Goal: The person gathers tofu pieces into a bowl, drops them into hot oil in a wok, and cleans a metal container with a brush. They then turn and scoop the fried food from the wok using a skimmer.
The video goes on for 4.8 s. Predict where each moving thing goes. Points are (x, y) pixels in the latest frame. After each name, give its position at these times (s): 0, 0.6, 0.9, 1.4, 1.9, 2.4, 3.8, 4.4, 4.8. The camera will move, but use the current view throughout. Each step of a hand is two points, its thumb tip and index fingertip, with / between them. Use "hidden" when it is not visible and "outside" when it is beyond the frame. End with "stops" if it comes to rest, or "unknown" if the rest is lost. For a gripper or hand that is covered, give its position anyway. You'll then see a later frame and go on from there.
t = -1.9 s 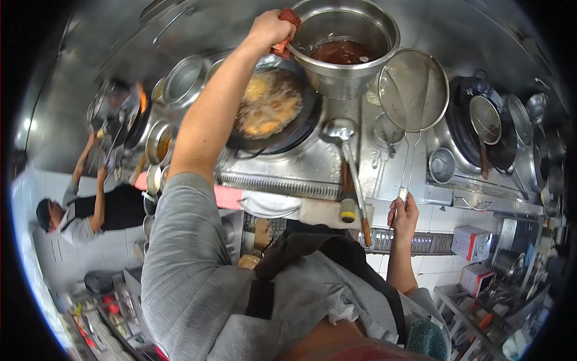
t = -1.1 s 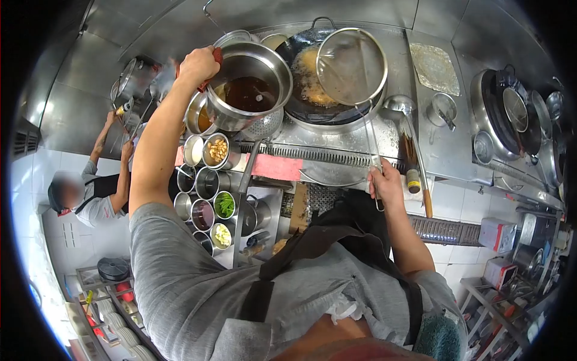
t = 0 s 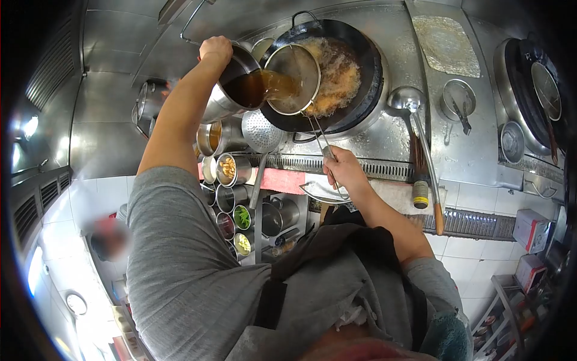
stainless steel pot: (233, 83) (244, 82) (217, 100) (205, 141) (225, 173) (240, 173) (305, 199) hidden hidden
red cloth: hidden (216, 44) (195, 92) (177, 156) (206, 202) (224, 201) (234, 255) hidden hidden
mesh skimmer with wire handle: (292, 79) (300, 84) (294, 76) (382, 18) (310, 33) (319, 72) stops
left hand: (224, 48)/(222, 50) (241, 43)/(236, 43) (186, 83)/(185, 78) (182, 161)/(170, 153) (213, 204)/(207, 199) (229, 203)/(221, 197) (249, 255)/(237, 234) unknown
right hand: (326, 160)/(326, 164) (329, 169)/(329, 173) (332, 169)/(331, 166) (422, 84)/(420, 75) (380, 115)/(373, 97) (373, 149)/(375, 134) (490, 244)/(493, 235) (547, 267)/(547, 265) unknown

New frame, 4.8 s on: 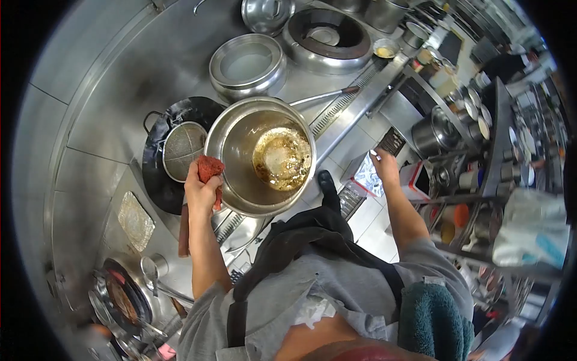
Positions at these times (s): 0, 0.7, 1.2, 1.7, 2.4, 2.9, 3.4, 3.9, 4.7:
stainless steel pot: (261, 157) (282, 121) (310, 77) (301, 81) stops
red cloth: (210, 171) (245, 134) (287, 87) (281, 173) (297, 283) (302, 272) (292, 280) (296, 296) (318, 317)
steel ladle with dark brown handle: (317, 97) (292, 86) (268, 32) (279, 53) (316, 49) (269, 62) (327, 61) (284, 63) hidden
left hand: (216, 178)/(212, 162) (254, 137)/(239, 129) (294, 89)/(281, 89) (285, 168)/(273, 165) (298, 277)/(299, 281) (299, 269)/(297, 267) (285, 274)/(284, 275) (284, 291)/(289, 292) (313, 317)/(317, 316)
right hand: (373, 156)/(376, 150) (347, 85)/(346, 82) (317, 37)/(304, 31) (309, 55)/(305, 59) (366, 77)/(357, 63) (286, 68)/(288, 70) (365, 84)/(357, 78) (328, 106)/(319, 86) (214, 299)/(202, 297)

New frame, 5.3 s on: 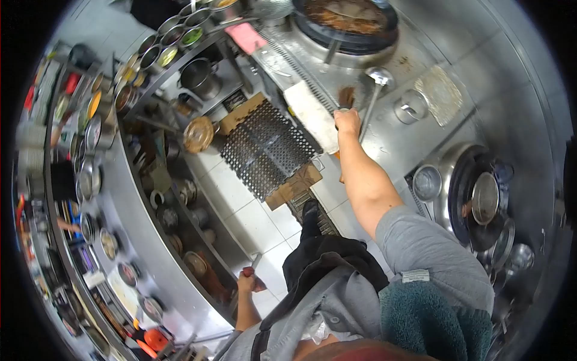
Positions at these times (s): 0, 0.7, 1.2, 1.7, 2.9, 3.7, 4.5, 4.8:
red cloth: (254, 280) (442, 274) (484, 280) (485, 276) (487, 278) (473, 294) (483, 278) (483, 278)
bamboo wok brush: (345, 101) (477, 298) (480, 288) (485, 285) (477, 291) (479, 295) (475, 295) (479, 285)
left hand: (254, 274)/(248, 271) (445, 277)/(445, 271) (486, 284)/(483, 274) (483, 279)/(485, 271) (484, 281)/(486, 274) (475, 295)/(474, 287) (481, 283)/(482, 275) (480, 282)/(483, 274)
right hand: (338, 112)/(348, 112) (464, 324)/(470, 315) (480, 297)/(479, 295) (486, 292)/(485, 291) (474, 302)/(474, 300) (480, 302)/(480, 300) (478, 302)/(477, 299) (482, 291)/(482, 288)

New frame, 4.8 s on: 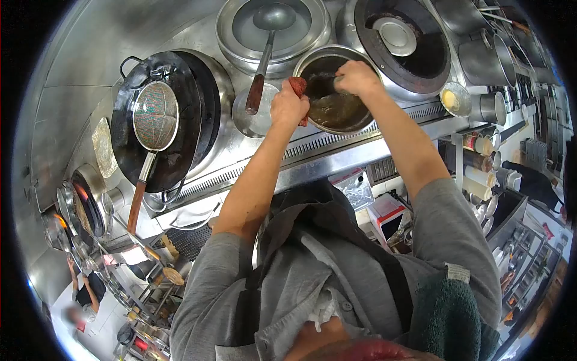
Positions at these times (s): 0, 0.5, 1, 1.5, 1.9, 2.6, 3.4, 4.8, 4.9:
stainless steel pot: (336, 89) (337, 90) (339, 92) (349, 91) (348, 102) (311, 105) (306, 116) (76, 148) (82, 150)
red cloth: (298, 88) (299, 86) (302, 88) (336, 56) (360, 54) (356, 68) (352, 67) (77, 171) (82, 169)
bamboo wok brush: (328, 85) (328, 80) (338, 88) (384, 106) (401, 143) (395, 151) (396, 151) (330, 181) (313, 195)
left hand: (304, 99)/(289, 90) (303, 98)/(289, 88) (306, 100)/(293, 89) (339, 72)/(334, 57) (387, 83)/(380, 77) (364, 83)/(363, 78) (363, 97)/(360, 91) (71, 178)/(68, 177) (75, 176)/(75, 175)
right hand: (342, 84)/(341, 78) (343, 80)/(341, 77) (350, 88)/(346, 83) (408, 123)/(404, 109) (406, 170)/(411, 163) (401, 178)/(402, 170) (404, 175)/(404, 168) (335, 212)/(347, 202) (316, 228)/(331, 216)

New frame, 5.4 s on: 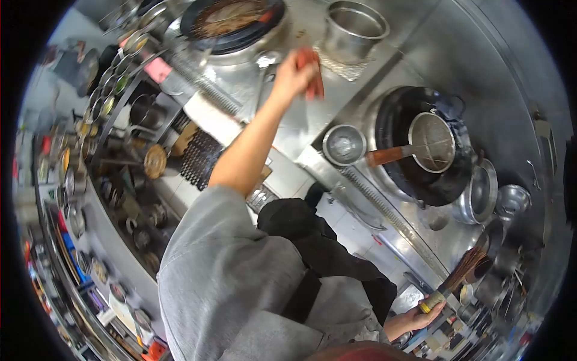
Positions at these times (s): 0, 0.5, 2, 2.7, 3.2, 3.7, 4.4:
red cloth: (311, 72) (164, 158) (159, 66) stops
mesh skimmer with wire handle: (233, 14) (233, 14) outside (343, 6) stops
bamboo wok brush: (452, 282) (279, 154) (230, 91) stops
steel ladle with light wooden handle: (262, 83) (262, 83) (262, 83) (262, 83) (263, 96) (258, 86) (213, 5)
left hand: (314, 66)/(308, 61) (169, 154)/(171, 147) (161, 68)/(159, 60) (140, 120)/(138, 115) (151, 102)/(153, 99) (149, 76)/(153, 75) (138, 148)/(139, 151)
right hand: (441, 306)/(445, 299) (285, 185)/(294, 170) (211, 34)/(226, 26) (284, 73)/(284, 86) (250, 140)/(260, 134) (238, 131)/(243, 132) (190, 20)/(193, 22)

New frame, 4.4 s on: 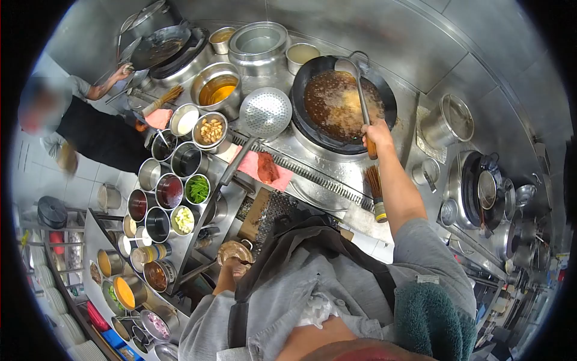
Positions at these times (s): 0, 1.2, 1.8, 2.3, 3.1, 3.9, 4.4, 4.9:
mesh skimmer with wire handle: (457, 117) (457, 117) (457, 117) (457, 117) (433, 87) (356, 71) (362, 83) (352, 69)
steel ladle with light wooden handle: (362, 101) (477, 131) (438, 174) (394, 188) stops
left hand: (243, 262)/(244, 264) (254, 247)/(256, 249) (255, 234)/(257, 236) (248, 230)/(249, 230) (251, 249)/(250, 244) (245, 242)/(245, 241) stops
right hand: (364, 129)/(365, 131) (467, 140)/(464, 141) (415, 198)/(424, 187) (399, 219)/(398, 219) (423, 163)/(422, 158) (379, 144)/(376, 136) (382, 162)/(381, 153) (383, 155)/(383, 145)

